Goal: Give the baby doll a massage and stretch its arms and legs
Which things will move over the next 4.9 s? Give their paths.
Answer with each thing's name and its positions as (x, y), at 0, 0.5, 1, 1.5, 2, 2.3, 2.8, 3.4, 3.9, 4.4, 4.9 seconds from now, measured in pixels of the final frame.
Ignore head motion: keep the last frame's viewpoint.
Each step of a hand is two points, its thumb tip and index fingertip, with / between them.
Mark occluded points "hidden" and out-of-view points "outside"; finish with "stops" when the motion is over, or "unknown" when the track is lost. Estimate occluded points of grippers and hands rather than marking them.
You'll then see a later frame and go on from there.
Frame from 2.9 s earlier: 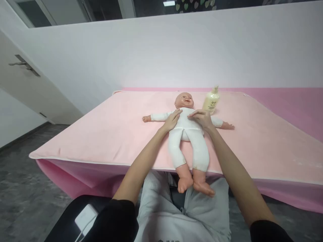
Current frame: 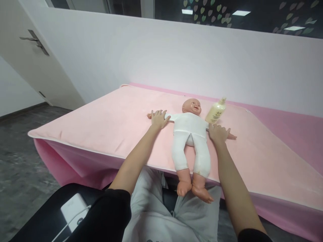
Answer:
left hand: (170, 116)/(167, 111) (156, 110)/(155, 111) unknown
right hand: (211, 125)/(213, 127) (229, 130)/(229, 128) (217, 121)/(225, 119) (200, 123)/(202, 110) (201, 125)/(195, 114) (200, 124)/(196, 114) (208, 120)/(223, 114) (216, 122)/(228, 119) (220, 123)/(218, 121) (221, 122)/(235, 120) (204, 124)/(200, 115)

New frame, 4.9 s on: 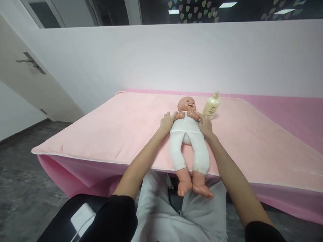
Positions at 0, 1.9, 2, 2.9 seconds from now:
left hand: (174, 119)/(177, 114) (160, 112)/(154, 110) (163, 112)/(155, 109) (174, 119)/(178, 113)

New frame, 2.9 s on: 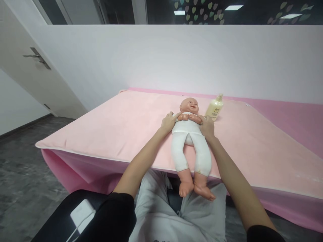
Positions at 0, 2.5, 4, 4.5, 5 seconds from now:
left hand: (177, 119)/(181, 114) (177, 119)/(179, 113) (168, 111)/(163, 109) (164, 110)/(162, 110) (165, 111)/(161, 109)
right hand: (201, 122)/(196, 116) (202, 121)/(199, 114) (216, 119)/(224, 115) (217, 118)/(221, 112) (218, 120)/(227, 116)

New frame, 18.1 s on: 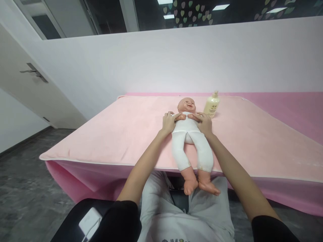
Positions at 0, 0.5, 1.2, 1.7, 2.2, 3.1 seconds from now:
left hand: (173, 120)/(180, 113) (171, 118)/(168, 107) (152, 118)/(142, 112) (148, 119)/(143, 113) stops
right hand: (197, 120)/(192, 115) (203, 118)/(207, 108) (224, 120)/(228, 118) (225, 123)/(232, 118) (225, 123)/(230, 119) (223, 123)/(228, 118)

